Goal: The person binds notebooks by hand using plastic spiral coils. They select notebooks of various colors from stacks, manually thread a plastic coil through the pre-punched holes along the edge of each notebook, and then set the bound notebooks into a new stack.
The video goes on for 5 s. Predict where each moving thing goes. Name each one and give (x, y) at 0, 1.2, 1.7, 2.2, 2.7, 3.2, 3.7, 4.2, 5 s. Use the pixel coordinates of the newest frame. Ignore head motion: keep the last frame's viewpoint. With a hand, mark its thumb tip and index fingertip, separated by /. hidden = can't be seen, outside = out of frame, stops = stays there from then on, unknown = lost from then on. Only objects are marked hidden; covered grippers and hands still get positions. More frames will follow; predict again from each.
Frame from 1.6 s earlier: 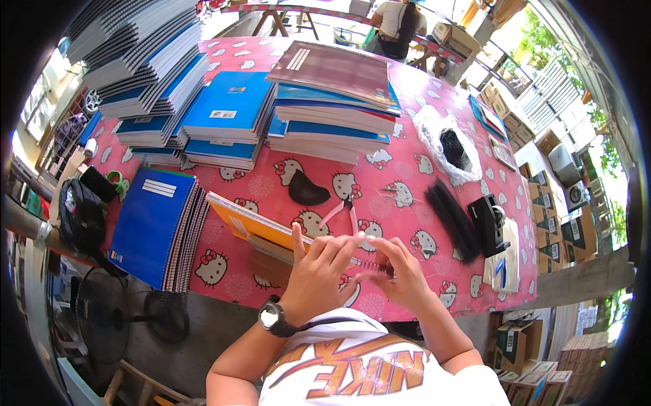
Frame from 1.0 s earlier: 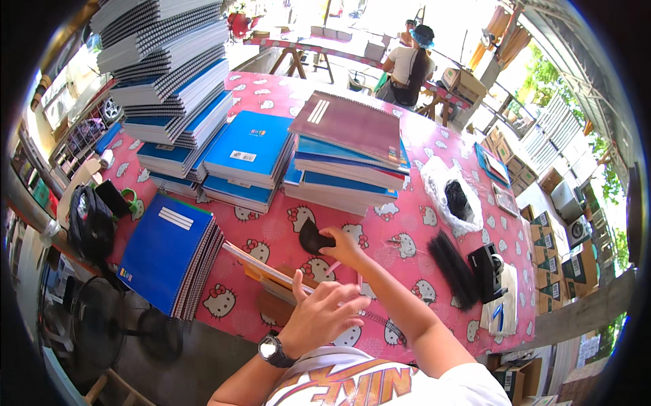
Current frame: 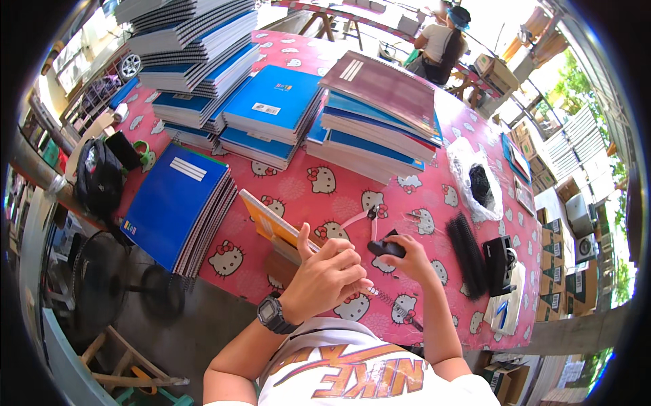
orange notebook: (287, 238) (320, 257) (306, 245) (307, 246) (304, 245) (305, 244) (340, 266) (334, 284) (169, 199)
black rubber pad: (387, 248) (359, 244) (351, 245) (331, 235) (313, 209) (298, 193) (391, 185) stops
black spiral coil: (395, 307) (390, 298) (374, 289) (361, 285) (329, 256) (325, 250) (334, 237) (339, 260) (140, 177)
left hand: (367, 289)/(363, 275) (334, 268)/(321, 220) (265, 218)/(254, 188) (265, 211)/(263, 190) (267, 212)/(257, 186) (259, 209)/(255, 187) (315, 237)/(314, 220) (328, 261)/(325, 254) (114, 220)/(111, 225)
right hand: (379, 266)/(388, 243) (373, 261)/(352, 240) (362, 254)/(337, 237) (342, 253)/(320, 228) (310, 221)/(308, 206) (291, 200)/(296, 186) (328, 251)/(330, 223) (327, 268)/(341, 258) (397, 227)/(402, 203)

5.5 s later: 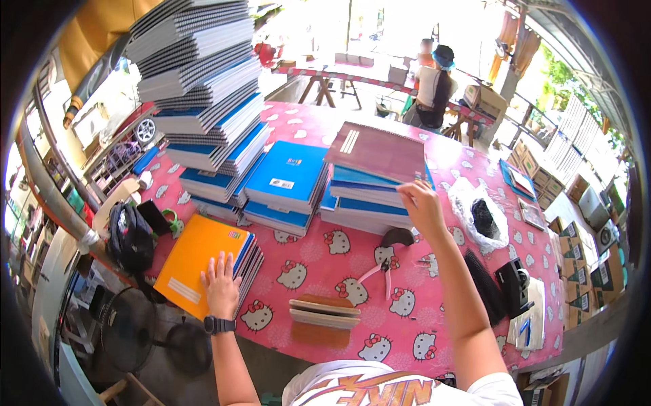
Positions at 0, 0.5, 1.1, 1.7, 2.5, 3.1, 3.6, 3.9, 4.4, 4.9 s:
purple notebook: (378, 153) (386, 151) (312, 296) (338, 319) (344, 313) (314, 310) (324, 310) (329, 310) (324, 296) (318, 296)
black spiral coil: hidden hidden hidden hidden hidden hidden hidden hidden (466, 289) (407, 317)
left hand: (240, 280)/(228, 254) (251, 283)/(233, 256) (263, 298)/(257, 278) (275, 307)/(268, 280) (273, 289)/(274, 280) (253, 282)/(260, 270) (257, 276)/(266, 280) (307, 314)/(284, 289) (390, 319)/(387, 293) (378, 319)/(384, 310)
right hand: (400, 195)/(400, 190) (372, 171)/(374, 170) (360, 319)/(363, 295) (383, 326)/(383, 312) (382, 326)/(384, 310) (360, 335)/(362, 307) (457, 289)/(465, 282) (460, 290)/(467, 287) (477, 276)/(477, 268) (405, 324)/(404, 312)

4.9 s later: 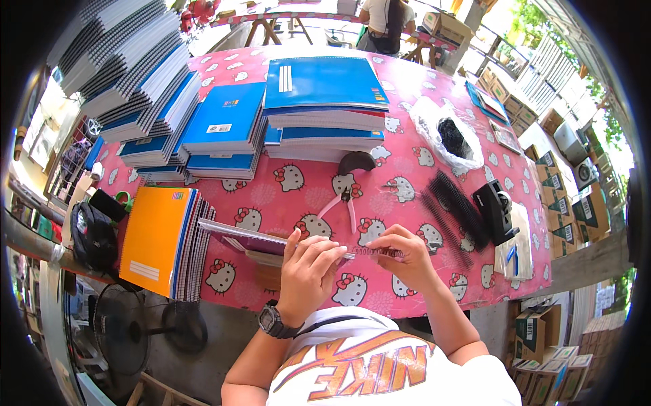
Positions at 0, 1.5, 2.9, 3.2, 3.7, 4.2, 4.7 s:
purple notebook: (267, 243) (263, 247) (268, 247) (271, 250) (265, 249) (273, 254) (290, 251)
black rubber pad: (355, 161) (357, 166) (346, 227) (349, 238) (317, 245) (295, 237) (286, 228)
black spiral coil: (374, 252) (389, 268) (361, 257) (364, 259) (359, 263) (342, 276) (308, 251)
left hand: (340, 258)/(344, 248) (351, 266)/(346, 260) (325, 262)/(311, 248) (312, 257)/(294, 241) (309, 257)/(278, 218) (240, 241)/(211, 218) (239, 235)/(222, 217)
right hand: (374, 260)/(370, 246) (372, 172)/(377, 157) (363, 249)/(350, 225) (361, 250)/(339, 235) (324, 246)/(316, 224) (303, 242)/(301, 222) (295, 237)/(283, 228)

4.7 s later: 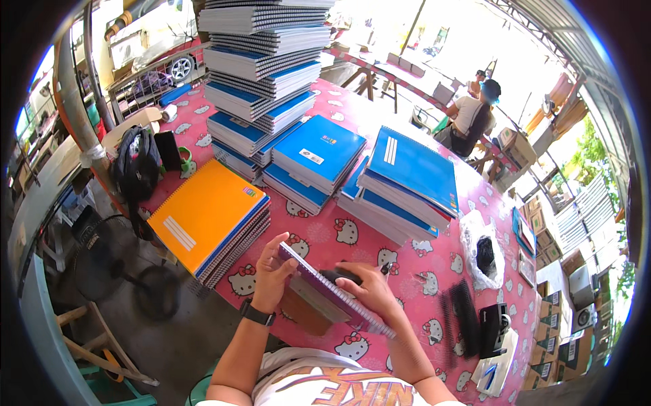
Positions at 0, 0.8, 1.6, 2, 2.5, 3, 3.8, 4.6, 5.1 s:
purple notebook: (330, 294) (339, 294) (367, 311) (345, 308) (260, 269) (203, 220) (210, 216) stops
black rubber pad: (342, 276) (334, 254) (350, 269) stops
black spiral coil: (351, 302) (353, 296) (402, 322) (363, 309) (261, 265) (222, 239) (229, 235) (237, 232) (237, 232)
left hand: (296, 260)/(288, 236) (294, 255)/(294, 235) (359, 305)/(361, 293) (359, 313)/(359, 302) (166, 199)/(189, 208) (264, 196)/(256, 179) (210, 198)/(198, 177) (203, 209)/(199, 199) (285, 271)/(286, 255)
right hand: (350, 287)/(337, 274) (342, 255)/(327, 250) (361, 314)/(377, 283) (357, 320)/(373, 306) (428, 292)/(453, 257) (401, 299)/(406, 287) (380, 310)/(381, 299) (407, 200)/(407, 194) (410, 171)/(409, 170)

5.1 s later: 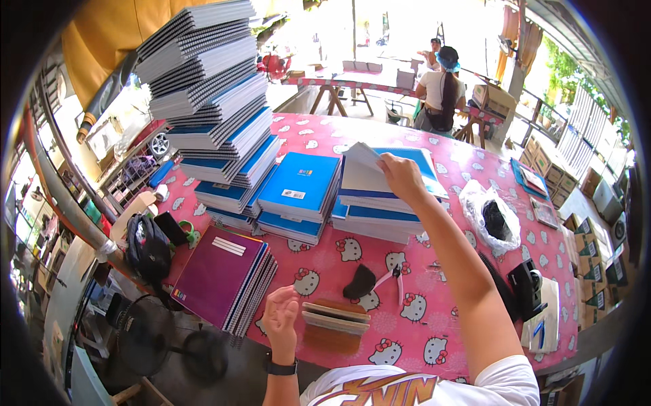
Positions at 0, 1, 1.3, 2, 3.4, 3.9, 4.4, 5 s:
light blue notebook: (392, 165) (304, 308) (302, 306) (339, 283) (327, 308) (328, 310) (334, 309) (350, 308)
white cover sheet: hidden (399, 163) (363, 259) hidden hidden hidden hidden hidden
left hand: (290, 303)/(289, 289) (250, 321)/(240, 302) (250, 319)/(244, 302) (281, 287)/(270, 268) (280, 302)/(270, 281) (277, 287)/(280, 288) (271, 279)/(281, 276) (347, 319)/(330, 292)
right hand: (378, 173)/(378, 172) (445, 179)/(446, 180) (404, 285)/(405, 272) (388, 314)/(389, 307) (366, 338)/(372, 312) (360, 329)/(369, 310) (465, 295)/(475, 288) (488, 287)/(489, 281)

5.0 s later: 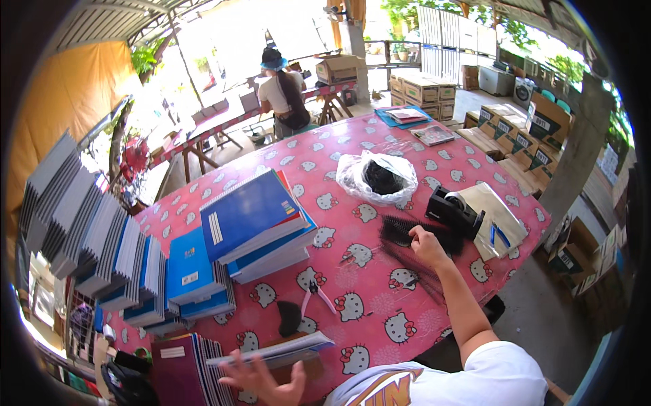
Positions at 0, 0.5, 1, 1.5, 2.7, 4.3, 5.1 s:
light blue notebook: (275, 354) (266, 353) (265, 354) (266, 353) (262, 356) (259, 355) (255, 357)
black rubber pad: (289, 318) (289, 318) (289, 318) (289, 318) (289, 318) (339, 302) (326, 336)
black spiral coil: (412, 240) (361, 306) (349, 319) (345, 317) (344, 332) (355, 319) (359, 333)
left hand: (281, 363)/(247, 352) (328, 340)/(303, 329) (333, 332)/(315, 323) (333, 332)/(314, 319) (329, 347)/(317, 332) (333, 336)/(324, 331) (316, 349)/(302, 347)
right hand: (415, 241)/(412, 235) (362, 312)/(345, 303) (343, 322)/(338, 318) (346, 324)/(333, 321) (341, 331)/(329, 322) (351, 302)/(337, 296) (346, 323)/(325, 328)

